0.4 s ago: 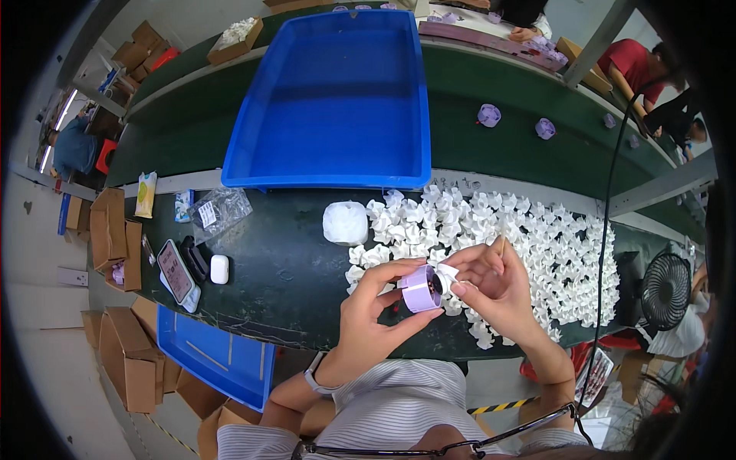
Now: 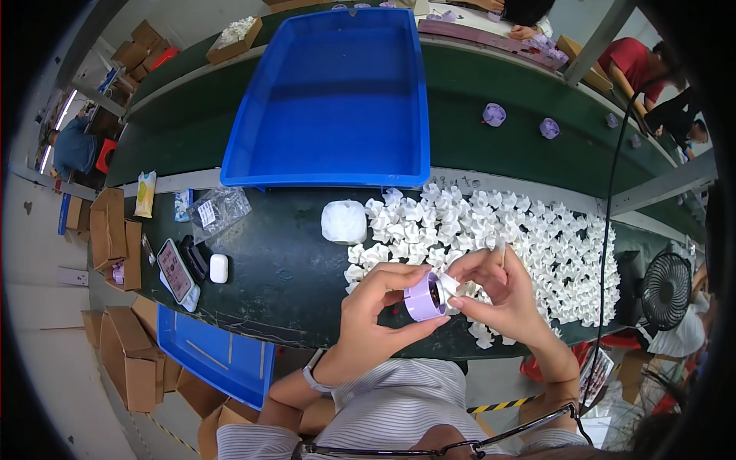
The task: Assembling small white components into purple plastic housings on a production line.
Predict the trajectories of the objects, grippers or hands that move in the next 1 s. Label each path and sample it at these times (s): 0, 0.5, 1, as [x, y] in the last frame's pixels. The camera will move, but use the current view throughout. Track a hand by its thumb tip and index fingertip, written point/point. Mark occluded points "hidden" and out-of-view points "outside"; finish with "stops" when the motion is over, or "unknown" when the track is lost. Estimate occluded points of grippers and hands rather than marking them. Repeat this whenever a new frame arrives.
purple plastic housing: [423, 297] [434, 307] [477, 122]
small white plastic component: [449, 289] [452, 304] hidden
left hand: [437, 320]/[421, 275] [449, 331]/[436, 289] [472, 133]/[474, 110]
right hand: [454, 299]/[493, 280] [462, 312]/[498, 286] [543, 210]/[533, 223]

